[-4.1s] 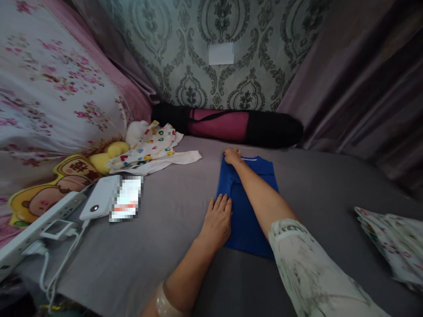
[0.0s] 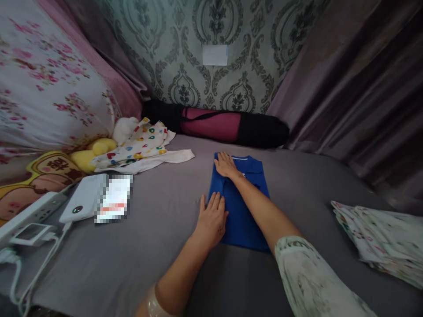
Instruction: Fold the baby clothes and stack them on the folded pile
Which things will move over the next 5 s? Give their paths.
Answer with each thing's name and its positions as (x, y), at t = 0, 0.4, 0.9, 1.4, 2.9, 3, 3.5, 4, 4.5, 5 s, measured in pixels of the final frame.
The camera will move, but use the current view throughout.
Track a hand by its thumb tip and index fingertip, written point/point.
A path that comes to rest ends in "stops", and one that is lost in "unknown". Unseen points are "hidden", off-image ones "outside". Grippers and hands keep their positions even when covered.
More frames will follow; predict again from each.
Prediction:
blue baby shirt: (239, 201) (239, 199) (242, 199) (240, 198) (240, 199) (241, 199) (247, 206) (246, 200) (245, 200) (242, 190)
left hand: (226, 211)/(224, 198) (234, 220)/(224, 200) (227, 207)/(224, 195) (232, 208)/(224, 199) (235, 218)/(224, 197) (234, 217)/(224, 196) (236, 253)/(234, 239) (236, 233)/(231, 227) (213, 226)/(219, 221) (213, 198)/(212, 196)
right hand: (215, 160)/(219, 154) (212, 162)/(217, 156) (245, 160)/(249, 155) (254, 167)/(254, 164) (250, 214)/(255, 198) (250, 213)/(255, 197) (259, 254)/(255, 243) (263, 240)/(255, 228) (276, 240)/(262, 231) (269, 209)/(266, 199)

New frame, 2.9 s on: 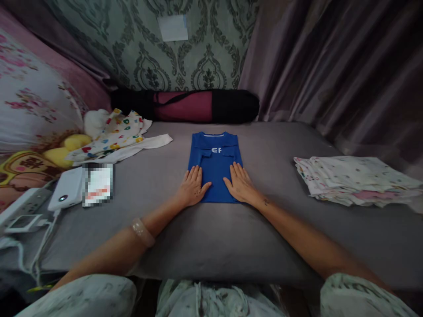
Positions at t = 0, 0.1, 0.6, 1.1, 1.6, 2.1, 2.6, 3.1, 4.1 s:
left hand: (211, 183)/(202, 169) (210, 182)/(202, 169) (208, 205)/(209, 197) (209, 192)/(207, 189) (189, 189)/(195, 186) (190, 170)/(191, 170) (188, 171)/(186, 165) (207, 179)/(207, 167) (207, 179)/(204, 166)
right hand: (224, 178)/(230, 166) (224, 177)/(230, 165) (227, 203)/(226, 197) (233, 194)/(226, 187) (244, 192)/(233, 188) (239, 171)/(238, 164) (242, 170)/(242, 165) (213, 185)/(207, 174) (224, 178)/(225, 166)

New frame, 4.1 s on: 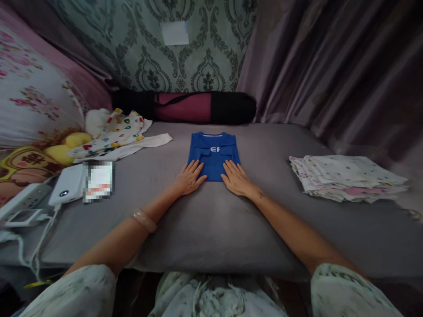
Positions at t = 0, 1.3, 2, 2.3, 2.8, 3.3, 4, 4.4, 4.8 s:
blue baby shirt: (213, 158) (214, 156) (215, 152) (215, 154) (215, 168) (216, 164) (216, 155) stops
left hand: (206, 176)/(203, 164) (208, 186)/(211, 174) (204, 168)/(203, 169) (190, 175)/(199, 171) (180, 192)/(196, 186) (188, 160)/(191, 161) (194, 144)/(194, 144) (195, 146)/(193, 147) (194, 144)/(192, 147)
right hand: (222, 175)/(223, 164) (218, 187)/(211, 176) (233, 175)/(225, 166) (244, 176)/(229, 167) (254, 190)/(234, 184) (241, 163)/(241, 165) (238, 145)/(237, 145) stops

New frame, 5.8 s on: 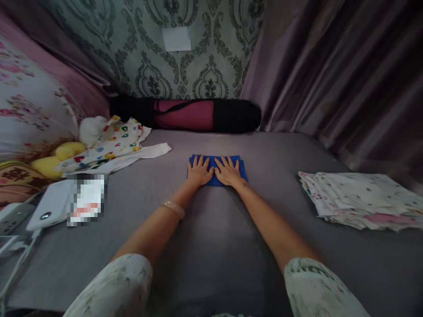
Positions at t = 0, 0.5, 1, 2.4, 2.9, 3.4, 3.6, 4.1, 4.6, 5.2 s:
left hand: (214, 168)/(209, 158) (214, 168)/(205, 157) (205, 166)/(198, 157) (185, 163)/(187, 157) (181, 161)/(183, 156) (178, 160)/(182, 157) (180, 160)/(184, 157) (209, 163)/(208, 155) (210, 166)/(208, 158) (209, 165)/(204, 157)
right hand: (216, 168)/(215, 159) (223, 164)/(229, 156) (230, 165)/(234, 158) (194, 165)/(197, 156) (191, 164)/(196, 157) (186, 165)/(189, 157) (187, 162)/(190, 155) (213, 164)/(213, 155) (213, 166)/(213, 157) (224, 164)/(228, 156)

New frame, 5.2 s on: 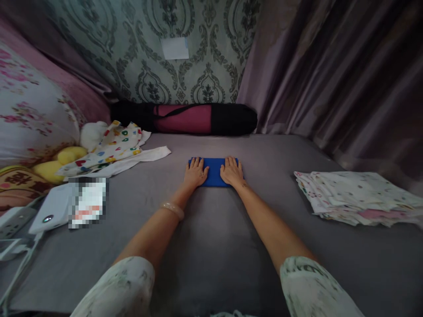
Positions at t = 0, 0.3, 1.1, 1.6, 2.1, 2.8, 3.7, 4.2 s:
blue baby shirt: (214, 173) (215, 172) (215, 172) (216, 173) (215, 172) (219, 153) (217, 175) (216, 172)
left hand: (208, 166)/(203, 159) (206, 164)/(200, 157) (200, 158)/(199, 160) (201, 162)/(199, 161) (199, 159)/(199, 157) (196, 151)/(201, 148) (202, 179)/(201, 180) (214, 172)/(212, 163)
right hand: (222, 165)/(226, 158) (226, 163)/(229, 156) (230, 160)/(230, 161) (224, 163)/(228, 162) (231, 162)/(228, 157) (245, 155)/(236, 153) (239, 182)/(229, 183) (216, 173)/(215, 163)

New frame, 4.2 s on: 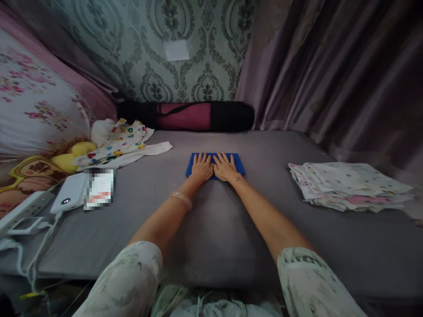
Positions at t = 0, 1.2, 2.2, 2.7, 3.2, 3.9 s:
left hand: (213, 164)/(211, 156) (208, 165)/(198, 156) (215, 162)/(214, 155) (214, 162)/(207, 154) (211, 161)/(202, 154) (207, 164)/(199, 157)
right hand: (214, 164)/(214, 156) (229, 162)/(234, 156) (216, 162)/(215, 155) (223, 160)/(227, 153) (224, 160)/(229, 154) (214, 164)/(218, 156)

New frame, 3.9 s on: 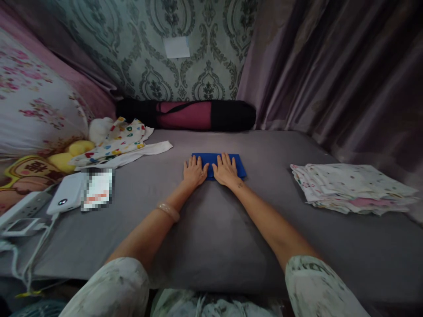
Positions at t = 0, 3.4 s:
blue baby shirt: (217, 166) (251, 160)
left hand: (208, 165)/(199, 158) (236, 149)/(228, 147)
right hand: (214, 165)/(219, 157) (285, 154)/(298, 158)

